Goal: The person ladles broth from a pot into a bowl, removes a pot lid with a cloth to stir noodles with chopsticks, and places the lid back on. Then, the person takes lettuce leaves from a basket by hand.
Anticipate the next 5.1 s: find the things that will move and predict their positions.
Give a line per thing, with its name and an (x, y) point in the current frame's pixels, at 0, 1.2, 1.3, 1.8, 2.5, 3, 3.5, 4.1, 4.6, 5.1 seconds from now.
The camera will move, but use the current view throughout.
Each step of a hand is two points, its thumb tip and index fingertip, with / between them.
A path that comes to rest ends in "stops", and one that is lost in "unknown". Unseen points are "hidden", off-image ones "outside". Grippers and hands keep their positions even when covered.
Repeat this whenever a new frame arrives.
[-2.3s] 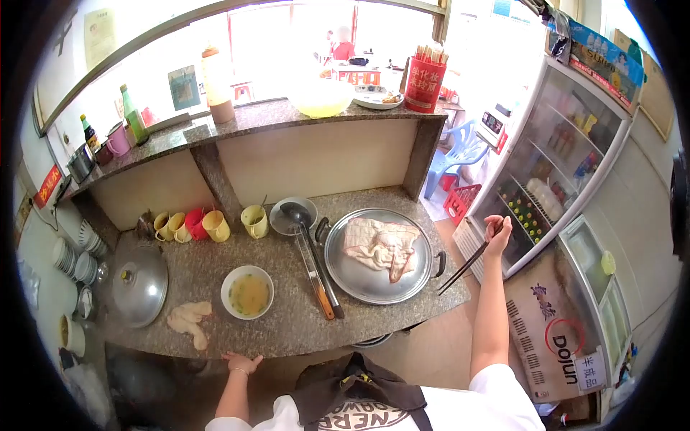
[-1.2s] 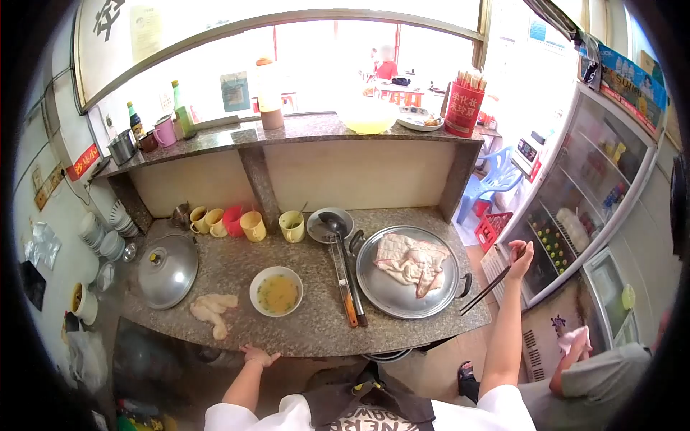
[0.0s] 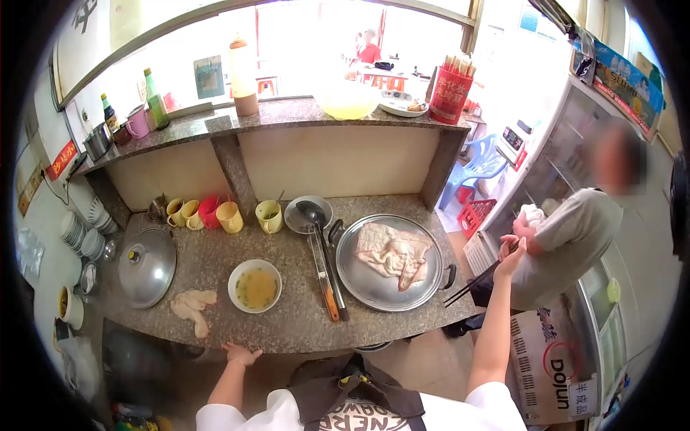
long dark chopsticks: (477, 281) (477, 282) (478, 281) (483, 279) (492, 269) stops
left hand: (261, 353)/(237, 346) (261, 352)/(239, 347) (262, 352)/(239, 347) (262, 353)/(236, 346) (287, 352)/(253, 348) (291, 351)/(267, 351) stops
right hand: (525, 238)/(505, 240) (526, 237)/(507, 240) (525, 237)/(506, 240) (525, 239)/(505, 243) (513, 236)/(491, 247) (519, 231)/(500, 242) (524, 228)/(505, 240) (525, 236)/(505, 247) stops

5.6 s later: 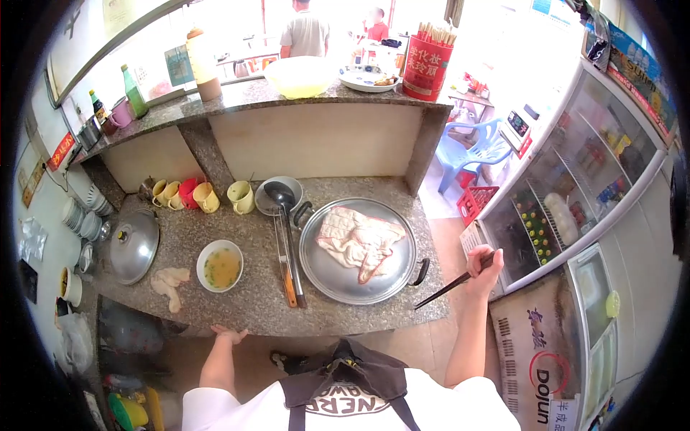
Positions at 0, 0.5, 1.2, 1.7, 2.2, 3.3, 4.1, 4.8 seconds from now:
long dark chopsticks: (452, 286) (450, 286) (449, 285) (449, 283) (449, 285) (454, 289) (468, 327) (406, 291)
large flat metal pot lid: (357, 251) (357, 251) (357, 251) (357, 251) (357, 251) (357, 251) (361, 252) (267, 226)
white cloth with pink edging: (359, 240) (359, 240) (359, 240) (359, 240) (359, 240) (359, 240) (368, 242) (264, 205)
left hand: (249, 332)/(232, 331) (250, 332)/(230, 330) (247, 331)/(232, 330) (248, 332)/(233, 328) (246, 331)/(232, 330) (247, 333)/(229, 330) (370, 240)/(367, 224) (255, 195)/(246, 178)
right hand: (503, 250)/(474, 258) (500, 249)/(471, 258) (498, 247)/(469, 256) (497, 244)/(468, 253) (499, 246)/(470, 255) (503, 259)/(481, 266) (497, 337)/(491, 336) (417, 285)/(414, 286)

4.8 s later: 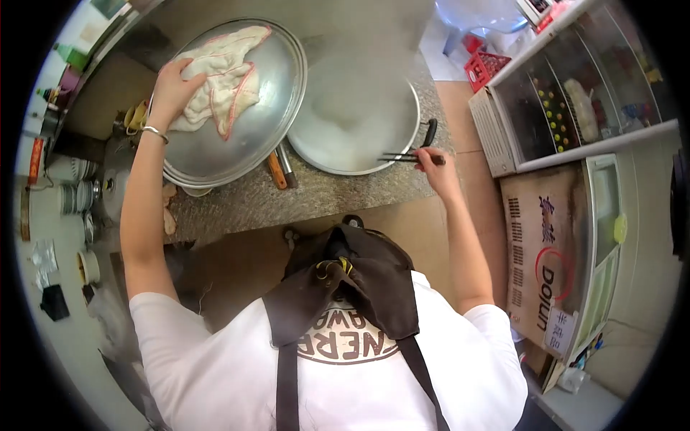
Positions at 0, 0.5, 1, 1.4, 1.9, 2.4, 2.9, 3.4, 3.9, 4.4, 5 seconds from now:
long dark chopsticks: (410, 158) (397, 147) (365, 143) (363, 126) (393, 155) (431, 152) (489, 197) (494, 205) (476, 171) (455, 158) (448, 163)
large flat metal pot lid: (229, 105) (193, 138) (188, 142) (191, 149) (199, 152) (245, 122) (339, 109) (352, 115) (344, 113) stops
white cloth with pink edging: (219, 82) (178, 120) (174, 127) (177, 133) (187, 139) (237, 104) (348, 94) (359, 101) (348, 98) stops
left hand: (201, 74)/(190, 60) (162, 122)/(151, 110) (159, 132)/(148, 120) (162, 137)/(151, 124) (173, 142)/(161, 127) (223, 104)/(213, 86) (348, 92)/(343, 74) (358, 101)/(356, 82) (287, 168)/(279, 155) (254, 223)/(223, 217) (261, 224)/(226, 216)
right hand: (424, 152)/(419, 153) (437, 163)/(429, 160) (389, 150)/(386, 146) (374, 132)/(372, 128) (412, 151)/(406, 153) (459, 158)/(452, 156) (539, 213)/(528, 210) (531, 217)/(522, 215) (528, 147)/(510, 149) (535, 118)/(495, 117) (521, 119)/(482, 115)

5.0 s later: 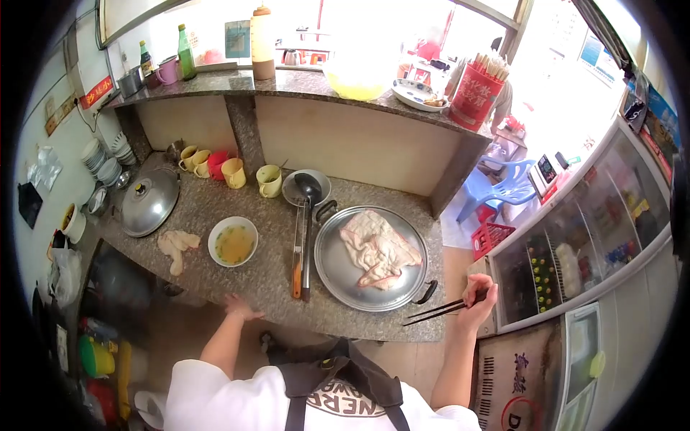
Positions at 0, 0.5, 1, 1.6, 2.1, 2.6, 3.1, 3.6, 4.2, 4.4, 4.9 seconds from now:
right hand: (498, 283)/(473, 280) (495, 276)/(476, 263) (498, 275)/(478, 262) (498, 278)/(478, 264) (500, 279)/(481, 265) (500, 277)/(479, 265) (498, 277)/(478, 265) (497, 279)/(476, 266) (496, 281)/(474, 268) stops

